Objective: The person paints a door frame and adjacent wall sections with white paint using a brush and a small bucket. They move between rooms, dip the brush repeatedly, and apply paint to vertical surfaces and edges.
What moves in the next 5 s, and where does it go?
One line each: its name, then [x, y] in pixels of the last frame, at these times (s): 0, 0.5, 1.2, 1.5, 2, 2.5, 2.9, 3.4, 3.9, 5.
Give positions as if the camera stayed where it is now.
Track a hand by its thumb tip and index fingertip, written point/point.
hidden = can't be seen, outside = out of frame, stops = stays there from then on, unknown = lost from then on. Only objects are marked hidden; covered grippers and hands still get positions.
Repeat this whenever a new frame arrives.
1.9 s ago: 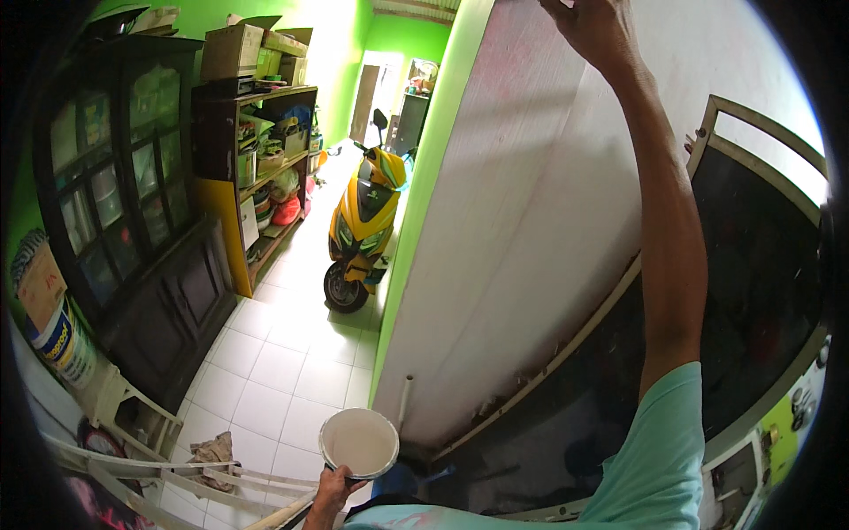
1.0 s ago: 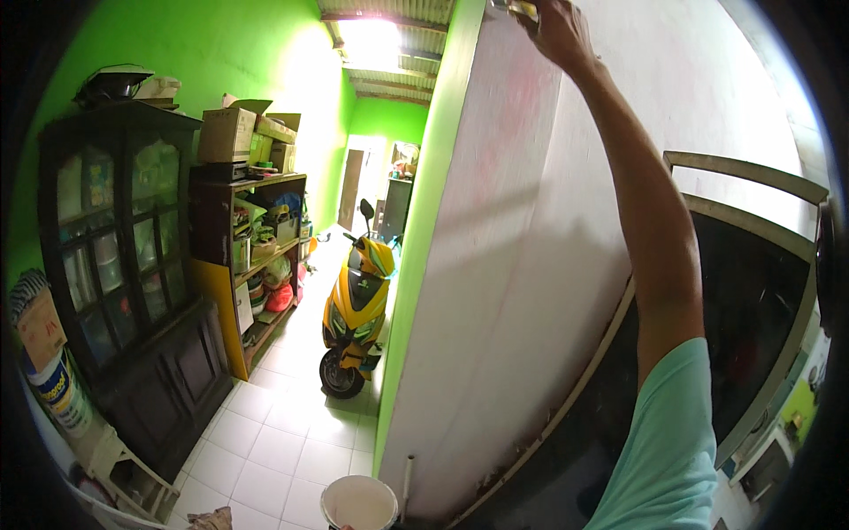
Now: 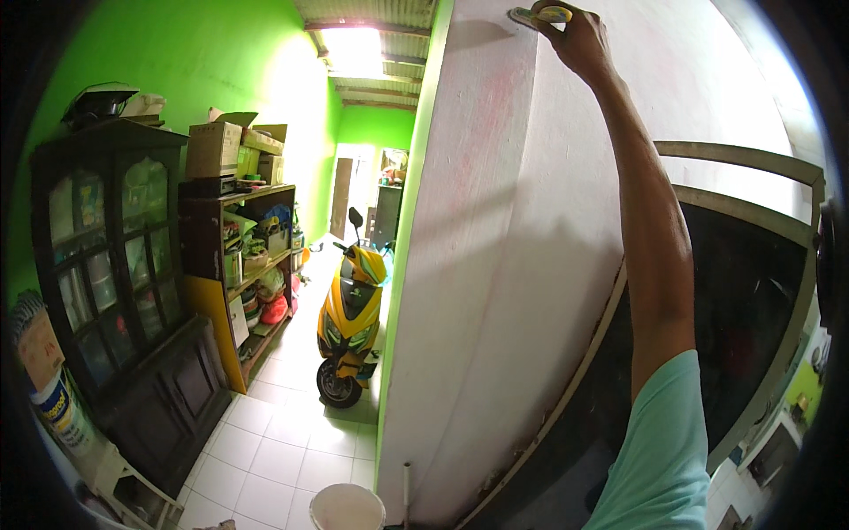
yellow-handled paintbrush: [539, 17] [456, 260] outside outside outside [447, 341] [404, 484] [373, 508] [379, 523] [516, 317]
small green and white paint bucket: [348, 510] [351, 504] [349, 487] [345, 487] [343, 493] [349, 510] [366, 518] [380, 527] outside [381, 519]
left hand: [345, 529]/[349, 527] [342, 527]/[345, 525] [348, 528]/[348, 528] [347, 522]/[348, 519] [347, 521]/[345, 517] outside/[340, 523] outside outside outside outside
right hand: [534, 24]/[538, 15] [463, 261]/[461, 249] outside outside outside [456, 358]/[446, 336] [403, 491]/[403, 481] [370, 512]/[371, 504] [380, 529]/[377, 519] [522, 322]/[524, 311]

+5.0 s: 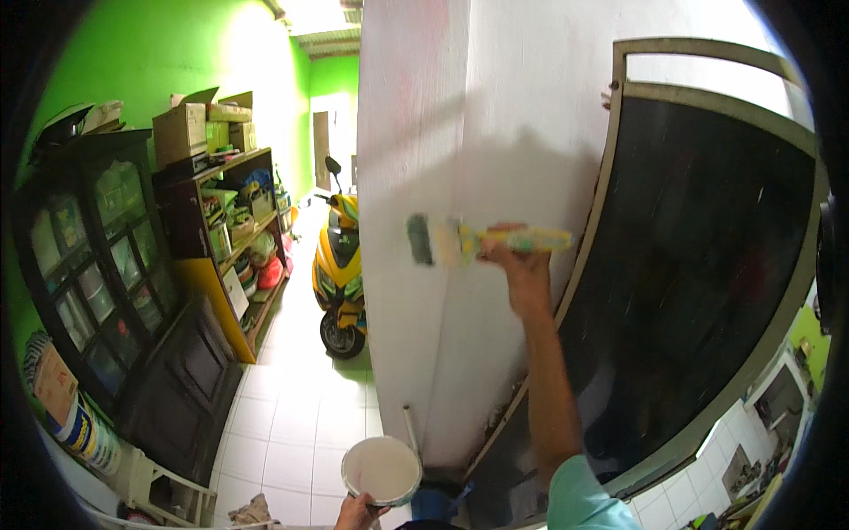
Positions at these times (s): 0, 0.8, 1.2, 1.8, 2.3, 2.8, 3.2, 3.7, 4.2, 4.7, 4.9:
yellow-handled paintbrush: [475, 240] [436, 58] outside outside outside [403, 124] [410, 137] [400, 301] [420, 2] outside outside
small green and white paint bucket: [381, 472] hidden hidden hidden hidden hidden [368, 471] [368, 474] [364, 455] [349, 433] [345, 427]
right hand: [481, 244]/[484, 232] [454, 68]/[438, 49] outside outside outside [414, 140]/[395, 118] [414, 160]/[413, 142] [419, 310]/[395, 294] [424, 5]/outside outside outside

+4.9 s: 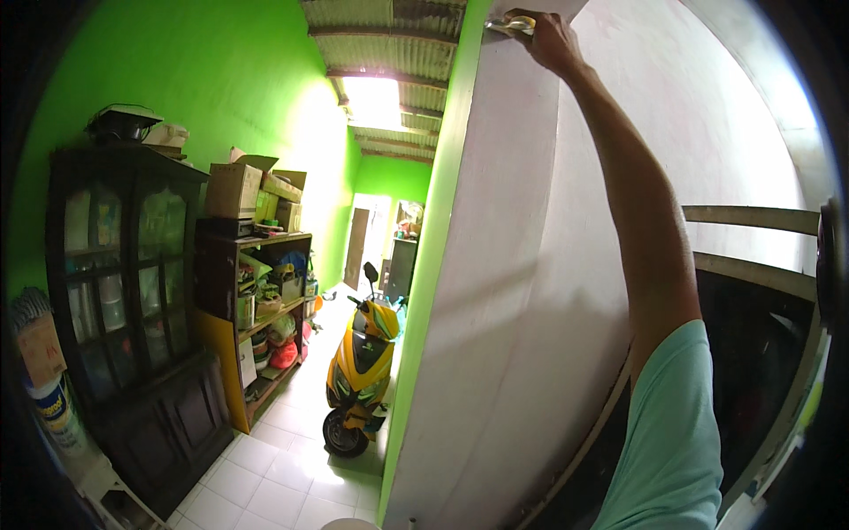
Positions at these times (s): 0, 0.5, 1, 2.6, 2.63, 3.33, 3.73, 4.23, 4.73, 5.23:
yellow-handled paintbrush: [511, 25] [548, 36] [565, 70] [497, 432] [493, 447] [485, 422] [452, 419] [400, 516] outside outside
small green and white paint bucket: [349, 525] [350, 526] [349, 526] outside outside outside outside outside outside outside
right hand: [512, 31]/[510, 16] [546, 39]/[544, 29] [565, 75]/[560, 67] [510, 442]/[505, 432] [504, 455]/[499, 446] [484, 446]/[477, 432] [457, 429]/[450, 418] [407, 521]/[399, 512] outside outside

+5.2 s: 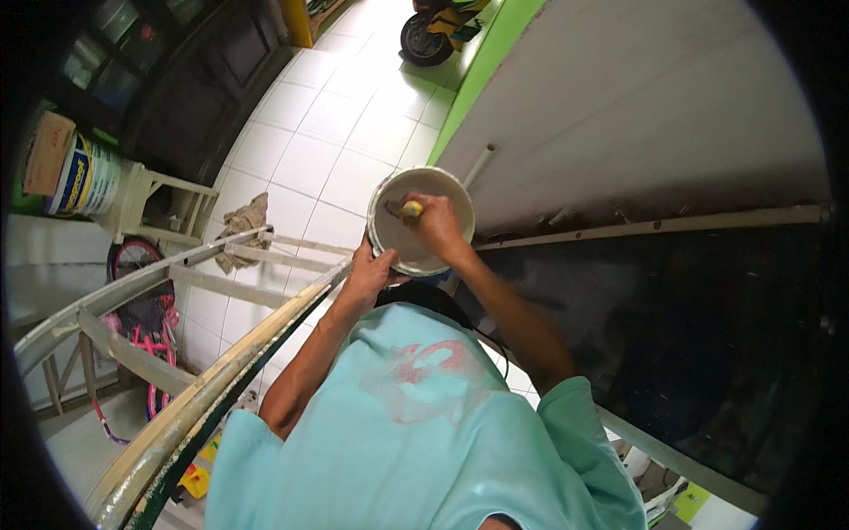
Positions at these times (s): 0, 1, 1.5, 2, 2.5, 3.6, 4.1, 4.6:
yellow-handled paintbrush: [405, 209] [503, 201] [608, 63] [586, 74] [615, 61] hidden [756, 96] [714, 111]
small green and white paint bucket: [418, 224] [423, 199] [425, 196] [405, 211] [411, 215] [409, 223] stops
left hand: [396, 252]/[389, 227] [402, 224]/[406, 210] [399, 226]/[402, 210] [383, 240]/[385, 226] [388, 247]/[391, 238] [384, 253]/[390, 238] stops
right hand: [409, 216]/[403, 200] [523, 207]/[522, 199] [607, 69]/[615, 55] [583, 82]/[586, 66] [614, 72]/[620, 53] unknown

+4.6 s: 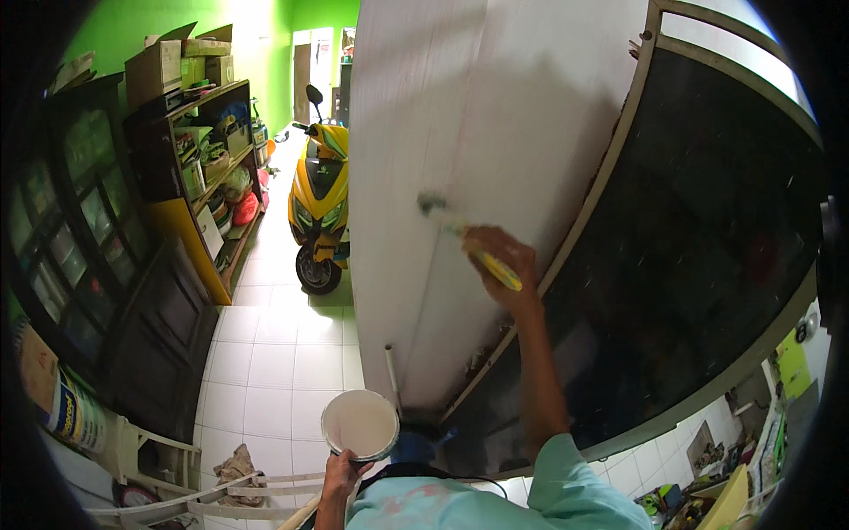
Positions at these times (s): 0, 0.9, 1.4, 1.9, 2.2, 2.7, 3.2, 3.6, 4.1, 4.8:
yellow-handled paintbrush: [467, 237] [498, 141] [415, 346] [346, 423] [333, 434] [313, 445] [292, 410] [273, 373] [263, 333] [260, 350]
small green and white paint bucket: [359, 425] [360, 422] [363, 426] [358, 422] [346, 427] [328, 438] [310, 405] [290, 368] [284, 333] [282, 351]
blue long-handled dustpan: [413, 448] [413, 448] [413, 448] [413, 448] [413, 448] [413, 448] [416, 446] [417, 439] [415, 449] [418, 478]
left hand: [352, 453]/[354, 444] [349, 447]/[353, 439] [352, 450]/[352, 439] [349, 451]/[353, 445] [337, 458]/[341, 453] [320, 468]/[323, 467] [304, 427]/[305, 425] [275, 382]/[279, 381] [267, 345]/[271, 345] [262, 361]/[263, 362]
right hand: [476, 239]/[474, 228] [500, 155]/[500, 138] [417, 353]/[411, 337] [354, 438]/[346, 428] [384, 391]/[381, 380] [406, 405]/[415, 403] [449, 446]/[458, 444] [438, 439]/[448, 438] [448, 453]/[461, 455] [473, 482]/[477, 486]

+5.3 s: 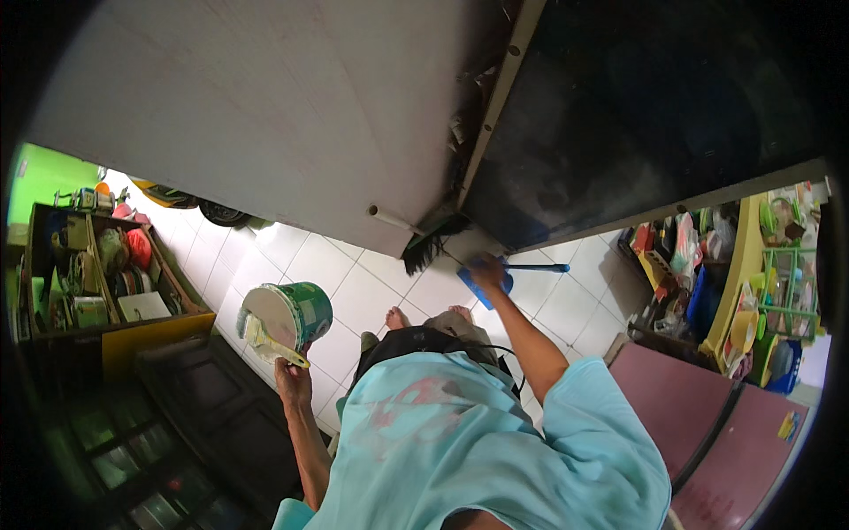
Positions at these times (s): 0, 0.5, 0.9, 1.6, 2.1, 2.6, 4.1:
yellow-handled paintbrush: [271, 344] [258, 346] [262, 344] [270, 338] [277, 341] [283, 342] [317, 308]
small green and white paint bucket: [287, 318] [275, 323] [280, 324] [289, 321] [296, 324] [301, 322] [316, 314]
broom with white handle and black bristles: [403, 225] [397, 227] [390, 233] [440, 254] [473, 241] [501, 234] [518, 225]
left hand: [285, 357]/[286, 346] [267, 360]/[273, 348] [274, 359]/[279, 347] [281, 355]/[288, 343] [283, 357]/[293, 345] [295, 360]/[299, 346] [319, 345]/[315, 333]
right hand: [466, 263]/[471, 258] [391, 228]/[397, 214] [387, 230]/[391, 216] [467, 241]/[481, 234] [498, 227]/[515, 220] [524, 216]/[538, 213] [314, 320]/[310, 307]

